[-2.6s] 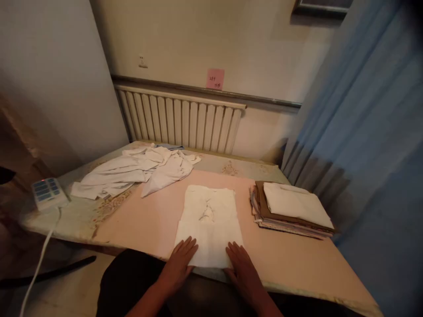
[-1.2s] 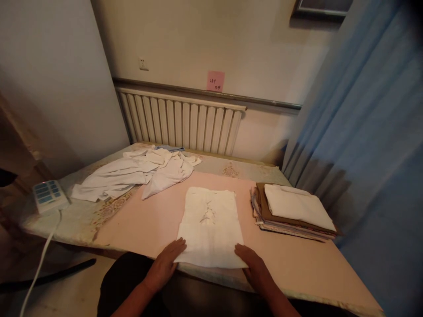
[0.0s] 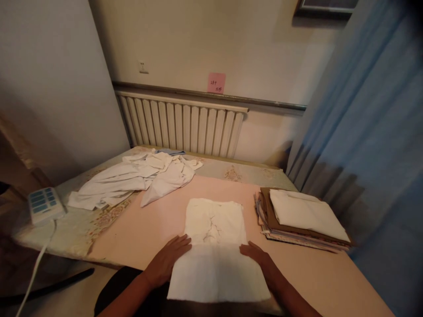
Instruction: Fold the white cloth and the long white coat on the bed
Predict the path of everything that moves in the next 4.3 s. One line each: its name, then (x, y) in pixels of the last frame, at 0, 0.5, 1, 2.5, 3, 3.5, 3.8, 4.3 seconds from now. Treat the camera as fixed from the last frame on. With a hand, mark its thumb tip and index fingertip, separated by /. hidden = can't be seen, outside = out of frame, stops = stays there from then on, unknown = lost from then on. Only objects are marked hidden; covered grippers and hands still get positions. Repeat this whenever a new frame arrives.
small white cloth: (215, 247) (218, 235) (218, 227) (215, 239) stops
left hand: (182, 261)/(191, 247) (188, 235)/(188, 241) (188, 223)/(188, 229) (225, 236)/(226, 224) stops
right hand: (248, 262)/(241, 252) (249, 246)/(249, 248) (247, 230)/(247, 237) (250, 242)/(250, 246) (252, 242)/(249, 245) (255, 241)/(253, 239) (244, 232)/(241, 228) (243, 232)/(240, 230)

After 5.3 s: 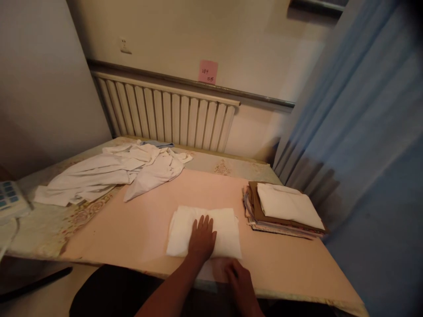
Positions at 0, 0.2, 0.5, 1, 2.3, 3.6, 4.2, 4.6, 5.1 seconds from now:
left hand: (214, 231)/(213, 219) (214, 232)/(213, 219) (214, 232)/(213, 220) (211, 234)/(213, 220) (198, 228)/(197, 216) (213, 236)/(213, 223) (195, 236)/(195, 221) stops
right hand: (227, 266)/(227, 275) (224, 292)/(224, 297) (222, 288)/(222, 295) (214, 231)/(207, 226) (215, 224)/(215, 216) (218, 227)/(219, 218) (220, 227)/(219, 219) (199, 229)/(198, 221) (209, 234)/(208, 224)

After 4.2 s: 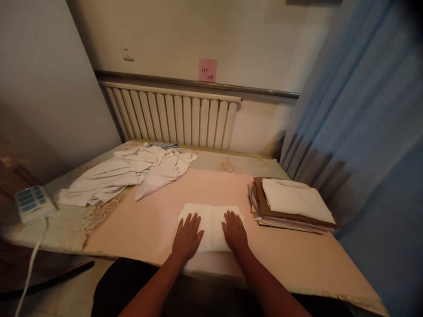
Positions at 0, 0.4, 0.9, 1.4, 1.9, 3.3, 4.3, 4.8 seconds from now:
left hand: (202, 231)/(201, 217) (200, 231)/(201, 218) (200, 231)/(201, 217) (211, 228)/(211, 217) (216, 234)/(218, 221) unknown
right hand: (225, 222)/(225, 215) (205, 225)/(204, 217) (215, 230)/(214, 220) (223, 230)/(221, 220) (244, 236)/(240, 228) (251, 252)/(248, 257) outside unknown

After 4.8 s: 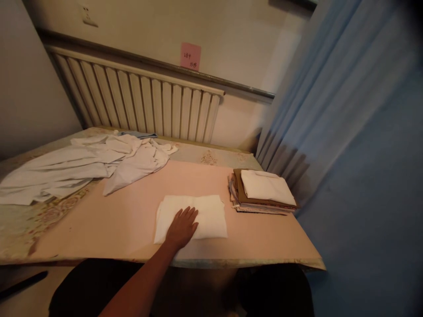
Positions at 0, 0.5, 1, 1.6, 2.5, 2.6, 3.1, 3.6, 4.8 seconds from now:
small white cloth: (191, 217) (191, 217) (191, 217) (191, 217) (189, 222) (188, 223) (178, 180) (181, 206) (184, 206)
left hand: (196, 223)/(199, 211) (196, 223)/(199, 211) (195, 224)/(199, 212) (174, 210)/(175, 200) (167, 207)/(169, 199) (167, 208)/(170, 198) (160, 192)/(161, 190) (155, 192)/(158, 194) (174, 220)/(179, 220)

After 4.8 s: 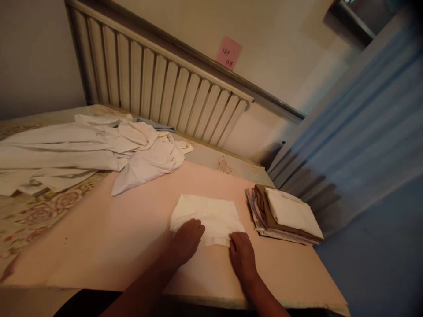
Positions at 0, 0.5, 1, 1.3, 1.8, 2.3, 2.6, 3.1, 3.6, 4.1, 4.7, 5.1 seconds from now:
left hand: (197, 237)/(201, 238) (198, 234)/(201, 237) (195, 236)/(199, 241) (208, 235)/(209, 237) (210, 234)/(215, 222) (209, 234)/(216, 223) (209, 235)/(215, 223) (208, 235)/(216, 223) (208, 234)/(216, 224) (220, 246)/(228, 234) (220, 250)/(228, 236) (220, 251)/(228, 237)

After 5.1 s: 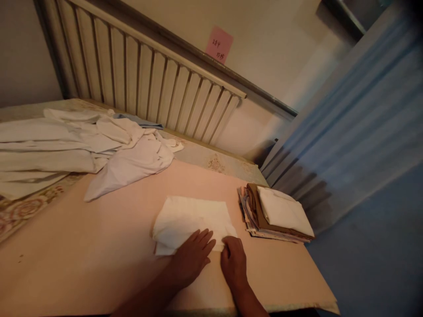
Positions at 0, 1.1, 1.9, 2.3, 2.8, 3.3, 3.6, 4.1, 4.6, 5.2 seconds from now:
left hand: (208, 257)/(217, 242) (209, 256)/(217, 243) (212, 256)/(214, 248) (212, 258)/(214, 247) (208, 255)/(215, 247) (195, 235)/(202, 225) (188, 234)/(197, 219) (188, 230)/(191, 216) (182, 222)/(180, 208) (177, 219)/(178, 206)
right hand: (229, 248)/(222, 242) (225, 242)/(219, 234) (207, 232)/(204, 218) (208, 235)/(205, 220) (213, 236)/(210, 223) stops

